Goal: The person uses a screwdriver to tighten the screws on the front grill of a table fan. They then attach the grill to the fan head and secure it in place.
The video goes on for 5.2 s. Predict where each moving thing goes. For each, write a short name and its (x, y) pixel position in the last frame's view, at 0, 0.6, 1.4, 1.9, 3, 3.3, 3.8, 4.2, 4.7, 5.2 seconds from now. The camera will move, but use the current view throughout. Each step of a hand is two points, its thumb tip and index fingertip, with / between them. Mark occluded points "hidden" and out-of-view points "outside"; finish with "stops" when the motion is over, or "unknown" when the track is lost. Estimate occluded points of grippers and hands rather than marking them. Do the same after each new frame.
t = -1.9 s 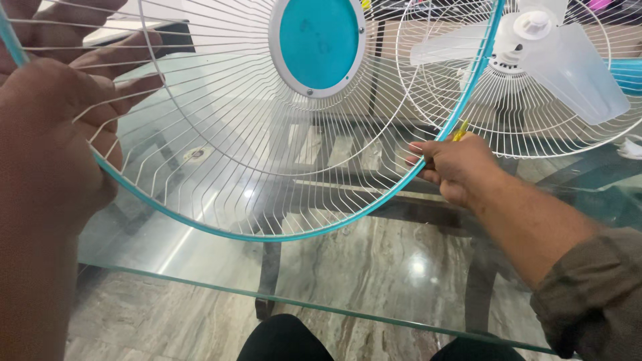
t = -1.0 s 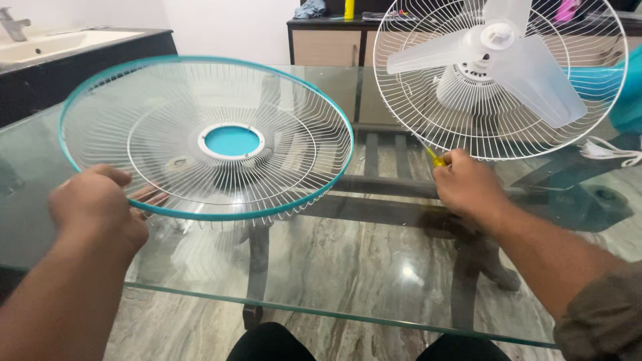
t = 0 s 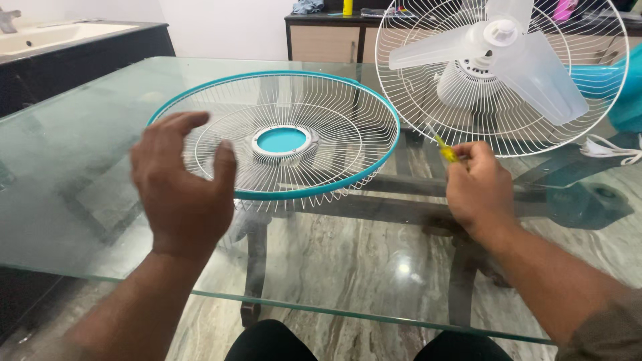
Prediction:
teal-rimmed front fan grill: (278, 139) (276, 138) (280, 143) (280, 148) (284, 140) (284, 141) (281, 128) (303, 69) (267, 58) (335, 74)
yellow screwdriver: (445, 149) (276, 141) (133, 163) (143, 146) (145, 161) stops
left hand: (230, 151)/(204, 116) (220, 145)/(233, 140) (121, 188)/(108, 176) (168, 172)/(151, 167) (159, 151)/(198, 143) (159, 149)/(197, 140) (161, 139)/(200, 127) (178, 136)/(214, 133) (170, 137)/(187, 153) (161, 131)/(198, 127)
right hand: (452, 162)/(455, 152) (366, 187)/(371, 128) (361, 209)/(383, 177) (369, 211)/(391, 178) (374, 203)/(390, 174) (366, 206)/(390, 159) (368, 195)/(390, 168) (362, 151)/(395, 133) (414, 127)/(432, 120) (479, 146)/(470, 159)

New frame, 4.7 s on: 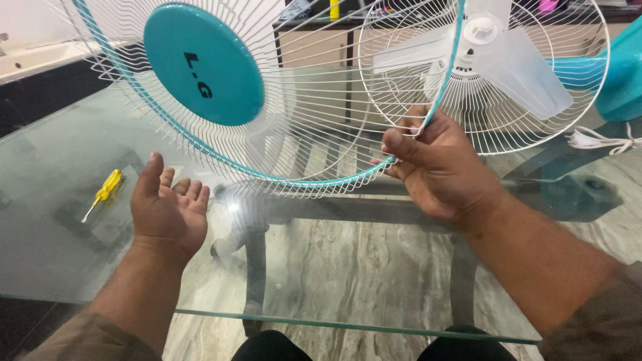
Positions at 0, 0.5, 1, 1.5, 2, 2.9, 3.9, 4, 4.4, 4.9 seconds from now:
teal-rimmed front fan grill: (241, 75) (314, 85) (312, 134) (302, 146) (255, 122) (252, 146) (265, 132) (266, 136) (252, 150) (248, 153)
left hand: (153, 156)/(175, 169) (142, 151)/(183, 144) (149, 150)/(185, 144) (137, 157)/(157, 152) (111, 162)/(122, 164) (115, 174)/(155, 164) (196, 161)/(224, 160) (162, 155)/(196, 153) (92, 180)/(142, 161) (108, 174)/(122, 168)
right hand: (392, 134)/(410, 126) (459, 148)/(452, 161) (454, 147)/(457, 162) (452, 148)/(444, 161) (389, 164)/(373, 153) (360, 160)/(350, 160) (350, 160)/(326, 175) (355, 158)/(332, 174) (389, 146)/(362, 165) (365, 149)/(358, 163)

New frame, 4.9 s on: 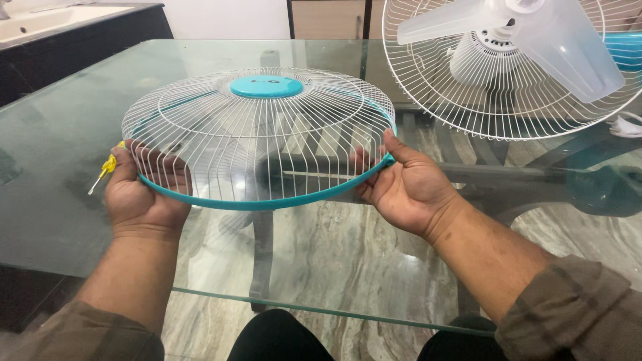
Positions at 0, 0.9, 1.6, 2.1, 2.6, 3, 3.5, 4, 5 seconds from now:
teal-rimmed front fan grill: (261, 128) (275, 114) (258, 138) (275, 136) (258, 125) (309, 94) (436, 95) (525, 62) (520, 69)
teal table fan with white blades: (513, 41) (513, 41) (513, 41) (513, 41) (513, 41) (513, 41) (513, 41) (513, 41) (534, 50)
left hand: (112, 146)/(127, 140) (117, 140)/(173, 131) (103, 161)/(129, 134) (121, 150)/(139, 137) (84, 168)/(105, 138) (115, 141)/(175, 113) (292, 125)/(287, 118) (393, 68)/(366, 56) (427, 12)/(420, 26)
right hand: (388, 129)/(379, 143) (379, 137)/(354, 147) (405, 132)/(392, 145) (428, 123)/(402, 130) (437, 96)/(402, 122) (472, 87)/(474, 102) (641, 100)/(621, 94) outside outside/(608, 33)

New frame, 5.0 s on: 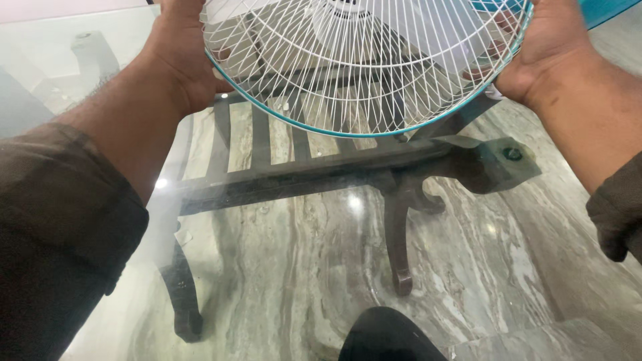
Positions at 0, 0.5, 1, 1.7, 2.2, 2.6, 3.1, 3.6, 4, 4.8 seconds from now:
teal-rimmed front fan grill: (366, 45) (361, 46) (321, 28) (214, 30) (214, 38) (210, 40) (218, 50) (210, 34) stops
teal table fan with white blades: (376, 15) (369, 18) (343, 15) (264, 57) (267, 66) (259, 64) (265, 68) (263, 62) (267, 66) (264, 67)
left hand: outside outside/(221, 13) outside outside outside/(9, 75) outside outside/(3, 77) outside outside/(10, 77) outside
right hand: outside outside outside (419, 3)/(380, 10) (411, 29)/(402, 24) (407, 34)/(404, 25) (395, 68)/(403, 54) (399, 30)/(389, 29) (394, 17)/(391, 15) (406, 34)/(397, 31)

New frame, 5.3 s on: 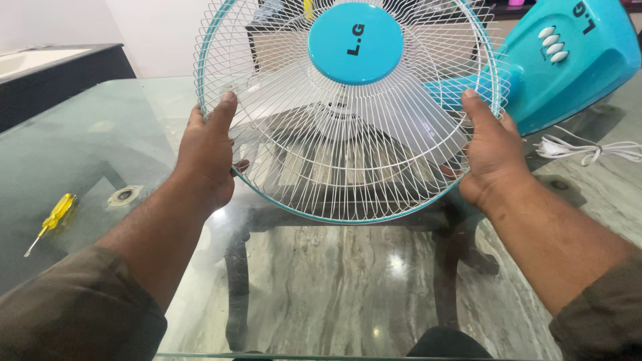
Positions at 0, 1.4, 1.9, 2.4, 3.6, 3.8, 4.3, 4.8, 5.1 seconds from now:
left hand: (227, 96)/(218, 97) (202, 100)/(214, 112) (196, 98)/(208, 105) (202, 111)/(223, 97) (266, 152)/(249, 141) (265, 153)/(247, 141) (265, 151)/(242, 148) (275, 160)/(241, 149) (276, 160)/(243, 151)
right hand: (470, 90)/(466, 89) (465, 94)/(505, 84) (464, 96)/(503, 88) (464, 97)/(474, 89) (464, 125)/(434, 128) (465, 124)/(434, 131) (473, 127)/(436, 132) (472, 126)/(436, 132) (515, 65)/(450, 81)

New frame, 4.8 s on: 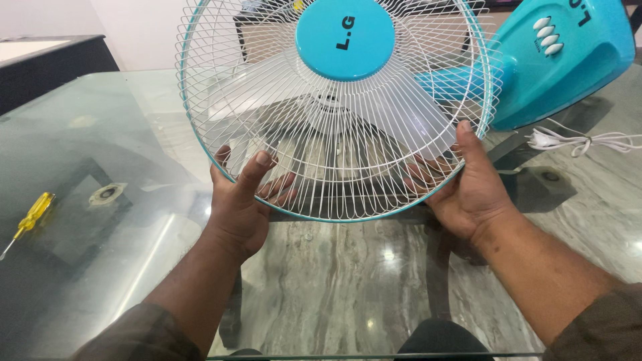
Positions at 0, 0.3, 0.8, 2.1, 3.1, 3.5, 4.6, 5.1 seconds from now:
left hand: (264, 158)/(229, 147) (265, 158)/(231, 149) (267, 157)/(233, 146) (242, 146)/(244, 149) (221, 52)/(220, 89) (215, 54)/(218, 83) (207, 112)/(231, 142) (257, 148)/(260, 157)
right hand: (466, 123)/(430, 128) (510, 59)/(443, 75) (475, 63)/(443, 86) (470, 124)/(424, 134) (490, 28)/(459, 55) (494, 31)/(464, 57) (501, 89)/(440, 103) (475, 117)/(424, 126)

